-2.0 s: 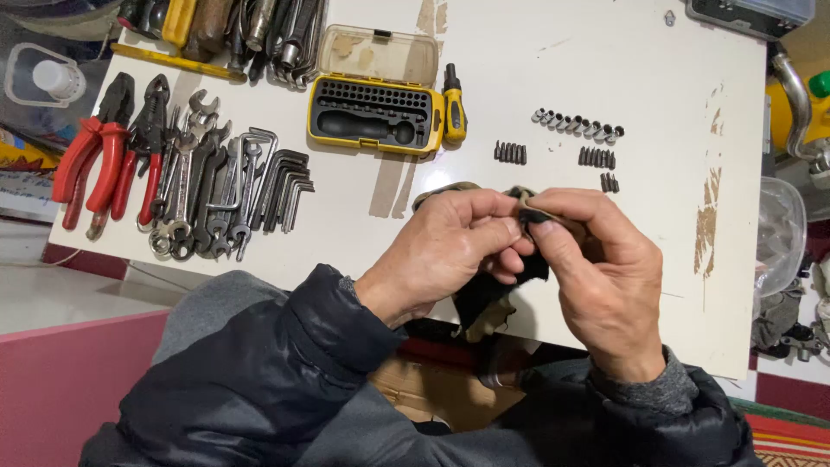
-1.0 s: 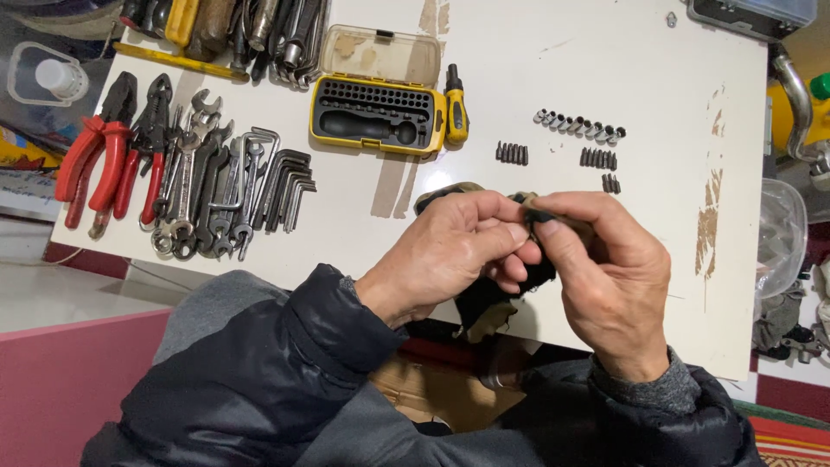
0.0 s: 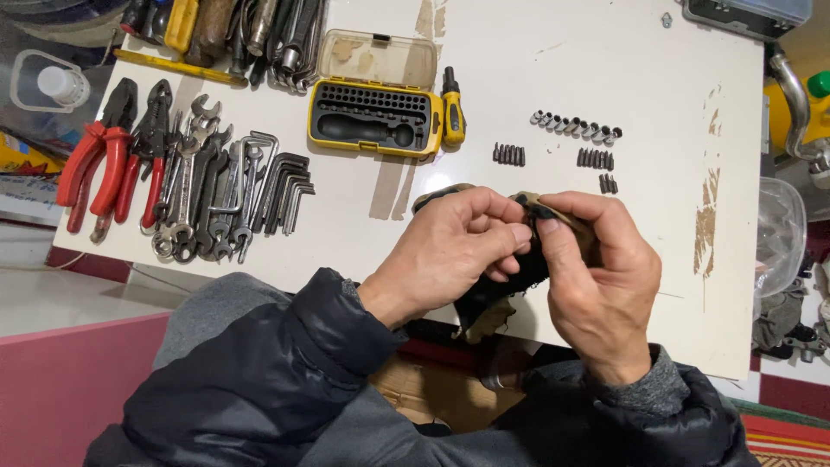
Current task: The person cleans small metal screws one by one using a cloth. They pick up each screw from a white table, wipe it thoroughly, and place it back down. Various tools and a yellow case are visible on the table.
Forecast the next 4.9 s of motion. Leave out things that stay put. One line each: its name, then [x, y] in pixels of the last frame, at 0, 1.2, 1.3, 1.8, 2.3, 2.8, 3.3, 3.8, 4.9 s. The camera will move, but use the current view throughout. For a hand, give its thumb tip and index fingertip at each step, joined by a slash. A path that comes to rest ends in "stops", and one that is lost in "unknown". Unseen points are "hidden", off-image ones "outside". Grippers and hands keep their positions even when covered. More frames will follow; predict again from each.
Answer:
camouflage cloth: [516, 279] [517, 270] [517, 269] [511, 269] [517, 266] [520, 270] [518, 272] [527, 261] [497, 270]
left hand: [527, 233]/[525, 226] [518, 227]/[511, 239] [521, 225]/[511, 229] [519, 230]/[510, 238] [519, 227]/[509, 233] [516, 239]/[510, 238] [516, 233]/[516, 242] [522, 224]/[519, 231] [505, 205]/[499, 217]
right hand: [548, 221]/[549, 203] [543, 224]/[532, 221] [542, 222]/[536, 230] [537, 226]/[524, 205] [538, 233]/[532, 220] [539, 232]/[529, 226] [547, 235]/[541, 218] [569, 221]/[561, 193] [527, 226]/[521, 207]

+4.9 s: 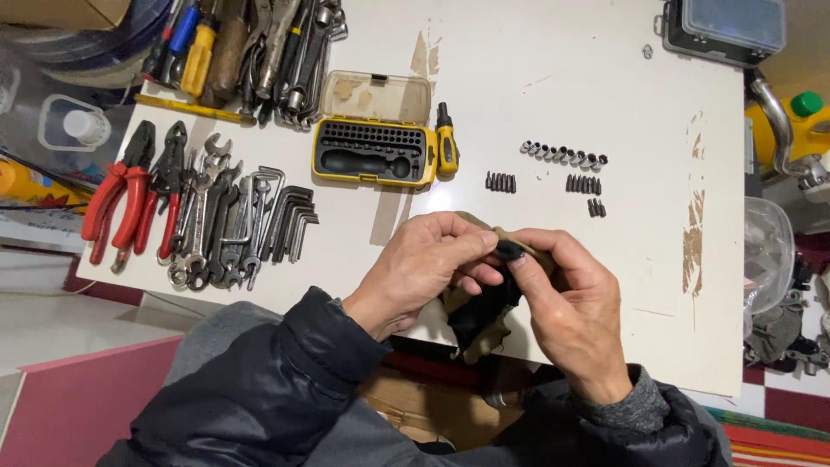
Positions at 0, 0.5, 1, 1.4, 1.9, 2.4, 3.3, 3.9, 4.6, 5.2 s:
camouflage cloth: [488, 298] [507, 271] [505, 291] [515, 273] [507, 284] [513, 272] [510, 270] [511, 270] [510, 275] [504, 277]
left hand: [494, 237]/[489, 248] [496, 220]/[514, 220] [506, 227]/[507, 250] [507, 231]/[508, 255] [509, 237]/[509, 258] [511, 239]/[511, 261] [500, 233]/[505, 256] [502, 238]/[503, 269] [501, 241]/[505, 266] [502, 238]/[498, 264]
right hand: [514, 258]/[509, 240] [553, 229]/[550, 211] [530, 244]/[528, 225] [535, 231]/[542, 209] [530, 235]/[527, 217] [549, 226]/[549, 207] [542, 232]/[545, 218] [544, 237]/[542, 222] [531, 238]/[530, 227] [528, 247]/[522, 234]

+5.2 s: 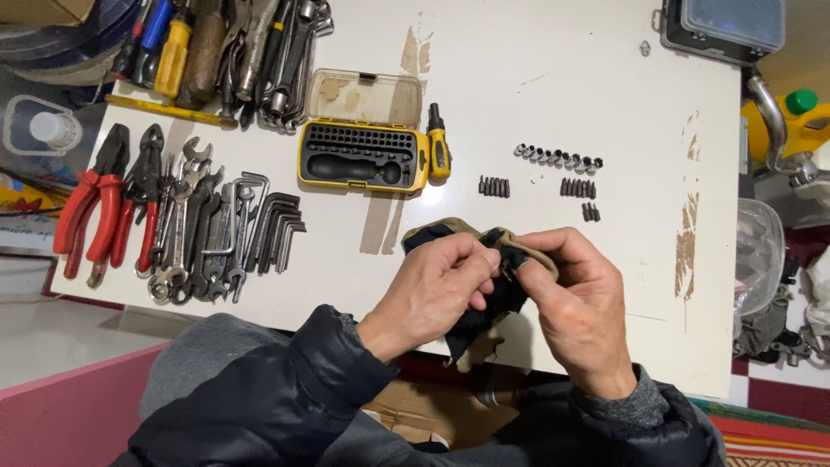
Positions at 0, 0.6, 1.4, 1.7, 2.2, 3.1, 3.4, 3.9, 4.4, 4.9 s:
left hand: [496, 254]/[491, 280] [487, 261]/[492, 287] [492, 250]/[493, 271] [496, 259]/[484, 281] [491, 251]/[486, 281] [500, 258]/[491, 282] [500, 258]/[493, 279] [498, 256]/[489, 292] [494, 255]/[478, 274] [486, 257]/[477, 264]
right hand: [522, 263]/[516, 249] [522, 273]/[512, 249] [538, 253]/[534, 234] [525, 271]/[509, 251] [522, 269]/[508, 254] [550, 249]/[548, 239] [530, 272]/[521, 255] [527, 274]/[521, 254] [511, 259]/[506, 242] [508, 262]/[493, 249]

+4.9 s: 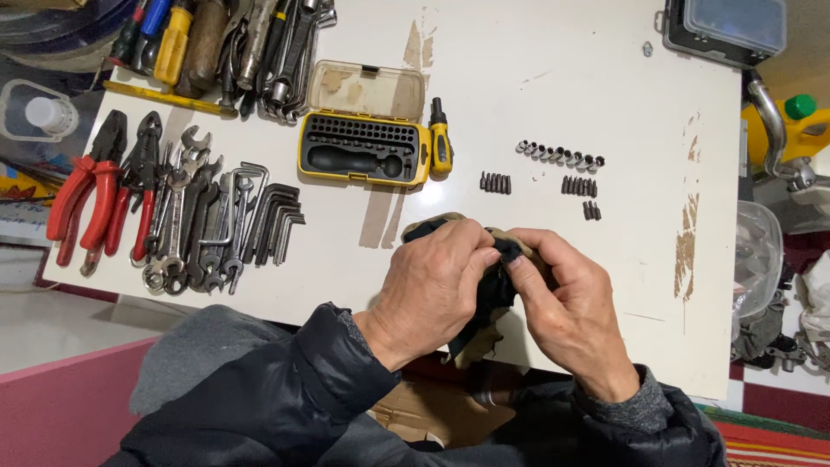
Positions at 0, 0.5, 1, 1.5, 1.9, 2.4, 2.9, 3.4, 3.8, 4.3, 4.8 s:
camouflage cloth: [490, 288] [492, 291] [507, 290] [510, 288] [510, 290] [501, 289] [494, 279] [484, 292] stops
left hand: [490, 250]/[480, 258] [489, 245]/[478, 265] [503, 273]/[510, 264] [503, 273]/[503, 281] [503, 263]/[484, 276] [504, 252]/[503, 231] [488, 240]/[493, 242] [493, 249]/[491, 254] [489, 245]/[478, 280] [486, 252]/[482, 258] [489, 251]/[472, 280]
right hand: [511, 256]/[496, 243] [516, 261]/[506, 257] [537, 245]/[521, 254] [541, 244]/[523, 253] [539, 244]/[522, 254] [528, 252]/[516, 262] [539, 243]/[523, 221] [514, 262]/[507, 260] [509, 266]/[497, 256] [508, 259]/[505, 235] [514, 276]/[512, 254]

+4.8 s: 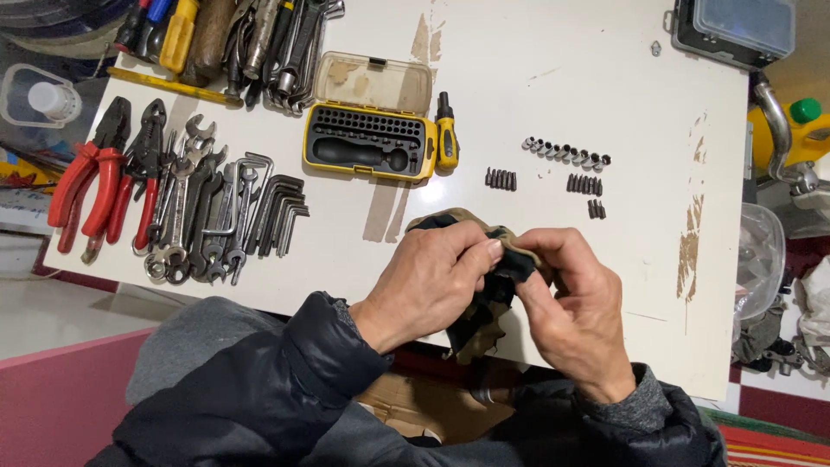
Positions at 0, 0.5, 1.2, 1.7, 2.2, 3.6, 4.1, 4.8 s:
left hand: [496, 246]/[478, 274] [501, 255]/[491, 263] [494, 245]/[477, 259] [498, 250]/[488, 260] [478, 229]/[469, 241] [494, 246]/[484, 253] [496, 251]/[484, 264] [494, 253]/[484, 261]
right hand: [521, 271]/[518, 249] [517, 262]/[519, 248] [513, 256]/[493, 244] [523, 249]/[513, 230] [536, 246]/[523, 218] [513, 253]/[505, 259] stops

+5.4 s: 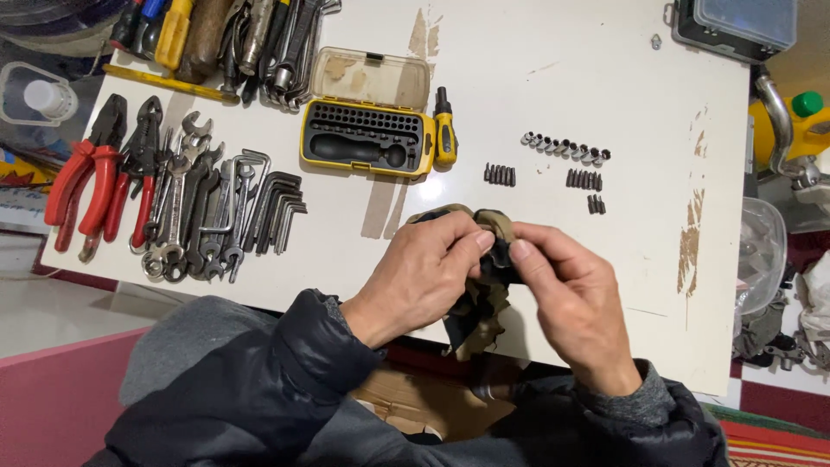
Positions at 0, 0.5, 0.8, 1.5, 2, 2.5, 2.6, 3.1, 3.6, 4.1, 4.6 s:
left hand: [483, 230]/[482, 259] [495, 254]/[490, 258] [494, 236]/[482, 268] [497, 243]/[472, 276] [487, 226]/[481, 266] [490, 252]/[483, 258] [493, 253]/[484, 256] [493, 244]/[475, 267] [488, 241]/[471, 266] [484, 255]/[473, 261] [489, 245]/[481, 256]
right hand: [515, 242]/[494, 226] [517, 252]/[500, 268] [511, 253]/[504, 260] [518, 255]/[513, 256] [513, 248]/[497, 224] [510, 254]/[500, 262] [515, 253]/[505, 263] [514, 256]/[505, 260] [520, 251]/[496, 238] [504, 260]/[490, 260] [505, 253]/[495, 251]

